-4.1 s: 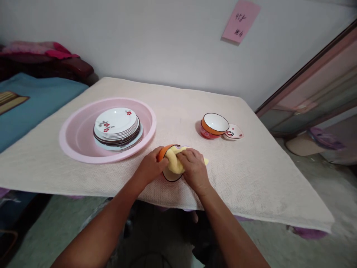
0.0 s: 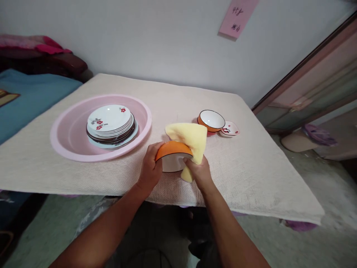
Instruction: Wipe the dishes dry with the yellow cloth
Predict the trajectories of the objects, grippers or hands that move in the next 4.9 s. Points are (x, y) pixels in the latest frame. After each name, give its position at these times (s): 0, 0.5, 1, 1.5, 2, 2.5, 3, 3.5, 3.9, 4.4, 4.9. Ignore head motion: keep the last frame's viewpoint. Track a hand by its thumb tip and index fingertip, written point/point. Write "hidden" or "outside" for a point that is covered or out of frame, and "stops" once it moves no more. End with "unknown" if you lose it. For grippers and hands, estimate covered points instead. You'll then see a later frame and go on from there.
yellow cloth: (191, 141) (195, 162) (198, 153) (211, 147) (192, 162) (204, 151) (199, 153) (202, 154) (192, 166) (197, 166) (196, 166)
orange bowl with white interior: (174, 156) (183, 150) (176, 152) (185, 153) (174, 149) (177, 153) (178, 163) (168, 149) (172, 144) (185, 134) (218, 105)
left hand: (161, 157)/(166, 143) (169, 153)/(168, 143) (163, 152)/(165, 148) (173, 158)/(168, 145) (165, 150)/(168, 151) (166, 151)/(166, 151) (171, 159)/(172, 161) (162, 155)/(164, 153) (167, 153)/(167, 150) (177, 145)/(178, 143) (207, 111)/(204, 115)
right hand: (185, 157)/(188, 148) (187, 156)/(188, 150) (185, 155)/(187, 149) (196, 156)/(198, 150) (182, 158)/(184, 147) (188, 157)/(192, 148) (186, 165)/(183, 155) (204, 157)/(201, 151) (197, 164)/(190, 157) (203, 166)/(195, 157) (203, 167)/(196, 160)

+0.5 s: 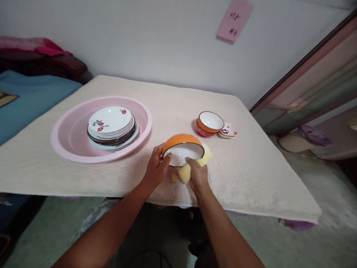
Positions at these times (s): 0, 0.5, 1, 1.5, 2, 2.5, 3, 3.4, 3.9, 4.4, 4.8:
yellow cloth: (195, 162) (198, 154) (211, 147) (192, 162) (204, 152) (199, 153) (202, 154) (193, 167) (197, 166) stops
orange bowl with white interior: (183, 150) (176, 153) (185, 154) (174, 149) (178, 153) (178, 163) (169, 150) (173, 145) (185, 135) (216, 106) (217, 114)
left hand: (169, 154)/(169, 144) (163, 153)/(165, 149) (173, 158)/(168, 146) (166, 150)/(168, 152) (166, 152)/(166, 152) (172, 159)/(172, 162) (163, 155)/(164, 154) (167, 153)/(167, 151) (177, 145)/(178, 144) (206, 112)/(203, 116) (212, 115)/(206, 118)
right hand: (187, 156)/(188, 151) (185, 155)/(187, 149) (196, 156)/(198, 151) (182, 158)/(184, 148) (188, 158)/(192, 148) (186, 165)/(183, 156) (204, 157)/(201, 152) (197, 164)/(190, 158) (203, 166)/(195, 158) stops

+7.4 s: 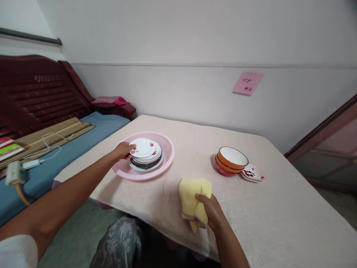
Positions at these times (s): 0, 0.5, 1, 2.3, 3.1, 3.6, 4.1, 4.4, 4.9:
yellow cloth: (194, 200) (198, 197) (219, 195) (195, 185) (193, 183) (192, 183) (223, 187) (204, 172) (196, 201)
white plate with red flowers: (142, 147) (165, 161) (192, 179) (192, 175) (200, 186) (200, 187) (194, 189) (199, 201) (185, 177)
right hand: (196, 195)/(194, 191) (203, 189)/(200, 187) (229, 184)/(219, 183) (200, 201)/(195, 190) (194, 198)/(189, 185) (192, 197)/(190, 184) (223, 189)/(222, 185) (210, 185)/(207, 184) (196, 188)/(195, 183)

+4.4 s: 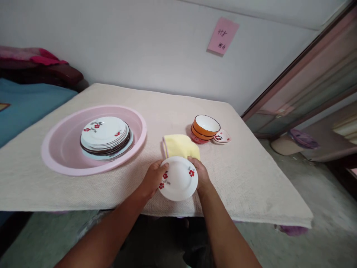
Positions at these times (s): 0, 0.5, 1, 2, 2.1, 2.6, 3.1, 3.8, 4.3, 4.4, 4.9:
yellow cloth: (181, 147) (175, 178) (197, 155) (192, 161) (194, 162) (188, 170) (188, 147) (187, 181) (188, 181) (189, 181) (186, 184)
white plate with red flowers: (178, 178) (161, 156) (178, 158) (175, 160) (177, 160) (172, 154) (183, 173) (169, 148) (172, 139) (173, 138) (172, 136)
left hand: (171, 164)/(173, 165) (150, 153)/(152, 155) (167, 159)/(165, 154) (167, 157)/(163, 159) (165, 156)/(163, 160) (166, 156)/(165, 159) (174, 167)/(171, 170) (163, 150)/(160, 153) (169, 141)/(167, 142) (169, 141)/(167, 141) (170, 145)/(168, 142)
right hand: (189, 158)/(185, 158) (175, 166)/(173, 160) (188, 163)/(189, 159) (182, 167)/(182, 162) (183, 166)/(183, 160) (187, 170)/(178, 159) (194, 160)/(188, 159) (193, 176)/(187, 172) (194, 177)/(188, 176) (194, 178)/(189, 176) (188, 179)/(184, 178)

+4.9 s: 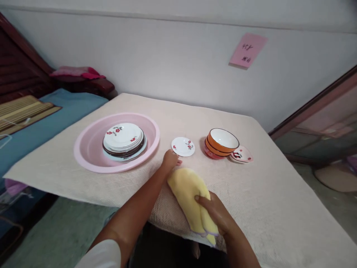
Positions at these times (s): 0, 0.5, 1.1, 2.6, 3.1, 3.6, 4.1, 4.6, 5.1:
yellow cloth: (192, 201) (184, 200) (180, 205) (187, 199) (211, 189) (203, 172) (182, 167) (196, 169) (200, 168)
white plate with red flowers: (122, 135) (122, 135) (122, 135) (114, 113) (183, 168) (186, 174) (189, 174) (181, 167) (183, 177)
left hand: (180, 155)/(179, 152) (166, 164)/(167, 162) (106, 133)/(94, 137) (106, 116)/(101, 113) (175, 163)/(176, 159) (183, 173)/(186, 164) (183, 183)/(185, 173) (175, 175)/(178, 161) (175, 179)/(181, 169)
right hand: (195, 196)/(191, 194) (188, 193)/(184, 192) (185, 199)/(179, 196) (193, 191)/(188, 188) (217, 178)/(213, 175) (201, 170)/(202, 168) (182, 180)/(179, 173) (195, 183)/(193, 173) (201, 180)/(199, 171)

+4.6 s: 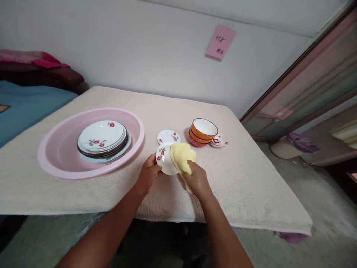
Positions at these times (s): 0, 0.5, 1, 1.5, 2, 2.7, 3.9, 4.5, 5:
yellow cloth: (183, 159) (187, 158) (186, 153) (187, 152) (169, 187) (179, 181) (181, 185) (188, 170) (187, 163)
white plate with red flowers: (169, 159) (172, 168) (178, 184) (174, 176) (165, 157) (170, 157) (173, 159) (169, 158) (173, 161)
left hand: (165, 167)/(165, 154) (165, 172)/(170, 160) (173, 168)/(175, 169) (165, 163)/(167, 166) (154, 159)/(154, 158) (160, 158)/(159, 161) (165, 160)/(165, 161) (163, 160)/(162, 159) (170, 167)/(170, 165)
right hand: (184, 172)/(181, 163) (189, 168)/(186, 161) (189, 169)/(184, 160) (185, 167)/(182, 158) (168, 170)/(168, 163) (177, 167)/(177, 160) (181, 164)/(179, 159) (186, 163)/(187, 160) (181, 165)/(183, 161)

